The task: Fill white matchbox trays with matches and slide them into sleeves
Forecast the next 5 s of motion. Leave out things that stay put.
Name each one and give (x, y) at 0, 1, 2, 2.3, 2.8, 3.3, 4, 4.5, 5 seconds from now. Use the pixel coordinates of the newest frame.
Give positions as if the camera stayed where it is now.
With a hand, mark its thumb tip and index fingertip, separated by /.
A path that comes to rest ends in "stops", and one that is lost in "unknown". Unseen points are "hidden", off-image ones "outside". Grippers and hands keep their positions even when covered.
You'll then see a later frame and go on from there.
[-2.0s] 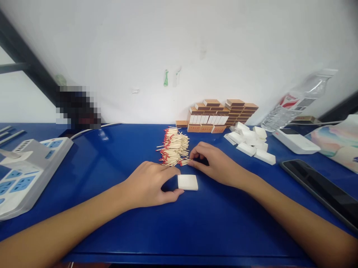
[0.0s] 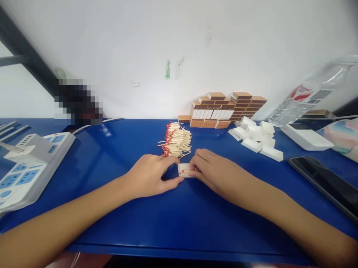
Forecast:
white matchbox tray: (187, 170) (187, 171) (187, 171) (187, 171) (192, 177) (188, 172) (195, 190) (188, 170) (193, 180)
red-tipped match: hidden (193, 163) (192, 158) (187, 169) hidden hidden hidden hidden hidden
left hand: (180, 178)/(178, 166) (181, 179)/(177, 169) (182, 179)/(177, 168) (182, 179)/(179, 167) (184, 185)/(182, 171) (183, 181)/(179, 169) (186, 198)/(185, 184) (183, 178)/(178, 168) (187, 190)/(183, 177)
right hand: (190, 172)/(194, 175) (195, 171)/(196, 176) (199, 158)/(201, 160) (195, 169)/(197, 173) (189, 156)/(191, 158) (194, 160)/(194, 164) (188, 163)/(187, 166) (195, 158)/(197, 162) (192, 153)/(192, 158)

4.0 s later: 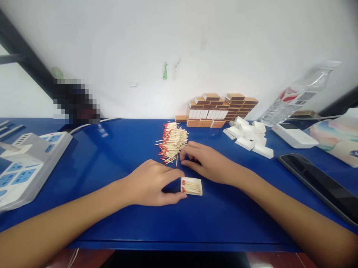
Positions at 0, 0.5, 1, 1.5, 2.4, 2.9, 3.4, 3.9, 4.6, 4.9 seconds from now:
white matchbox tray: (191, 186) (185, 167) (189, 177) (192, 196) (191, 193) (178, 164) (180, 166) (180, 167) (184, 174) (190, 187)
red-tipped match: hidden hidden hidden hidden hidden (187, 150) (180, 163) (179, 165) hidden hidden
left hand: (183, 193)/(182, 180) (180, 175)/(175, 165) (183, 186)/(180, 174) (183, 202)/(174, 192) (184, 203)/(175, 190) (174, 172)/(169, 163) (175, 173)/(169, 166) (176, 175)/(168, 168) (178, 182)/(173, 171) (182, 195)/(180, 183)
right hand: (185, 161)/(183, 164) (192, 156)/(193, 160) (188, 151)/(188, 155) (169, 163)/(172, 161) (174, 160)/(179, 162) (188, 150)/(192, 152) (184, 163)/(185, 165) (182, 163)/(186, 167) (181, 154)/(186, 157) (178, 152)/(182, 154)

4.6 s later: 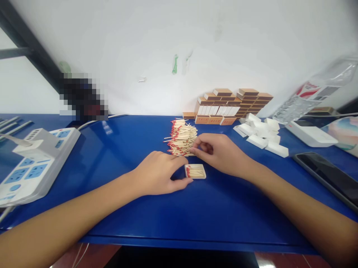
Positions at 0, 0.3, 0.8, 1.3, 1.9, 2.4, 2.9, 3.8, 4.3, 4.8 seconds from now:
white matchbox tray: (195, 171) (202, 185) (193, 167) (195, 170) (194, 165) (194, 167) (201, 181) (203, 186) (193, 167) (195, 165)
red-tipped match: hidden hidden hidden hidden hidden hidden (183, 161) (182, 162) (192, 164) hidden
left hand: (190, 179)/(183, 169) (195, 193)/(191, 180) (189, 173)/(183, 164) (190, 178)/(183, 170) (188, 172)/(182, 165) (188, 173)/(184, 164) (193, 189)/(189, 177) (194, 195)/(190, 182) (189, 174)/(183, 167) (189, 174)/(185, 162)
right hand: (192, 151)/(197, 155) (188, 149)/(192, 151) (198, 164)/(203, 167) (194, 156)/(199, 160) (196, 159)/(202, 164) (199, 163)/(202, 168) (196, 156)/(200, 160) (187, 161)/(191, 165) (195, 163)/(202, 167) (199, 148)/(201, 151)

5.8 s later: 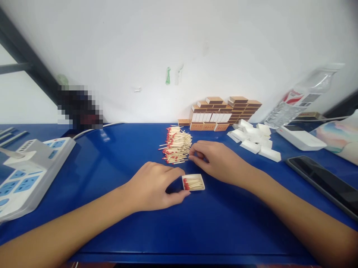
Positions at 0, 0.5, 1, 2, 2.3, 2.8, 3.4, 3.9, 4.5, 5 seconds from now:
white matchbox tray: (194, 182) (198, 196) (197, 195) (185, 171) (183, 167) (185, 172) stops
red-tipped match: hidden hidden (180, 165) (188, 153) (189, 158) (180, 170) hidden hidden hidden hidden
left hand: (185, 191)/(182, 177) (189, 207)/(185, 194) (190, 205)/(185, 192) (180, 179)/(177, 169) (178, 174)/(175, 166) (180, 180)/(176, 171) (180, 181)/(178, 170) (180, 181)/(177, 171) (179, 182)/(173, 176) (180, 181)/(176, 172)
right hand: (194, 157)/(194, 160) (184, 164)/(187, 164) (188, 162)/(190, 165) (195, 152)/(200, 157) (195, 156)/(200, 162) (188, 169)/(193, 173) (190, 168)/(194, 172) (191, 166)/(195, 170) (190, 168)/(195, 172) (191, 166)/(191, 170)

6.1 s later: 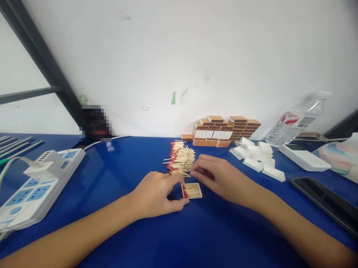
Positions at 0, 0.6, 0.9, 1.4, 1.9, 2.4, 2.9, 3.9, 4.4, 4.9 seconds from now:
white matchbox tray: (192, 191) (191, 187) (191, 190) (196, 203) (198, 206) (189, 187) (192, 191) stops
left hand: (185, 201)/(183, 188) (185, 195)/(184, 182) (185, 197)/(182, 187) (189, 212)/(185, 198) (190, 214)/(186, 200) (184, 195)/(180, 185) (187, 200)/(184, 189) stops
right hand: (194, 174)/(196, 179) (194, 187)/(195, 188) (194, 189)/(199, 193) (194, 177)/(196, 179) (191, 177)/(194, 179) (200, 170)/(202, 173) (197, 177)/(202, 182) (194, 186)/(199, 190) (199, 173)/(202, 176) (195, 176)/(200, 181)

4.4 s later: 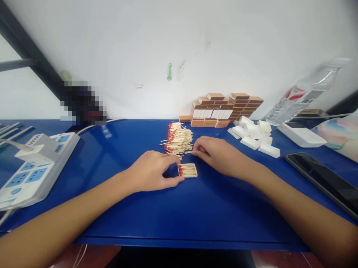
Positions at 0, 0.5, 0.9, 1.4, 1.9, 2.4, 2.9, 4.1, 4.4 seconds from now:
white matchbox tray: (187, 170) (187, 168) (187, 170) (186, 166) (187, 167) (189, 172) (185, 165) (195, 175) (196, 174)
red-tipped match: hidden hidden (187, 154) (187, 156) (186, 162) hidden hidden hidden hidden
red-tipped match: hidden hidden hidden hidden hidden hidden hidden (185, 152) (193, 154)
left hand: (181, 177)/(178, 167) (182, 176)/(180, 165) (182, 176)/(179, 166) (180, 174)/(176, 164) (181, 174)/(177, 164) (182, 179)/(179, 169) (179, 172)/(177, 162) (190, 182)/(183, 174) (186, 177)/(186, 168)
right hand: (195, 151)/(197, 154) (191, 154)/(195, 159) (193, 153)/(195, 154) (195, 153)/(199, 157) (191, 161)/(196, 167) (191, 152)/(193, 155) (191, 165)/(196, 168) (192, 153)/(193, 156) (202, 152)/(204, 155)

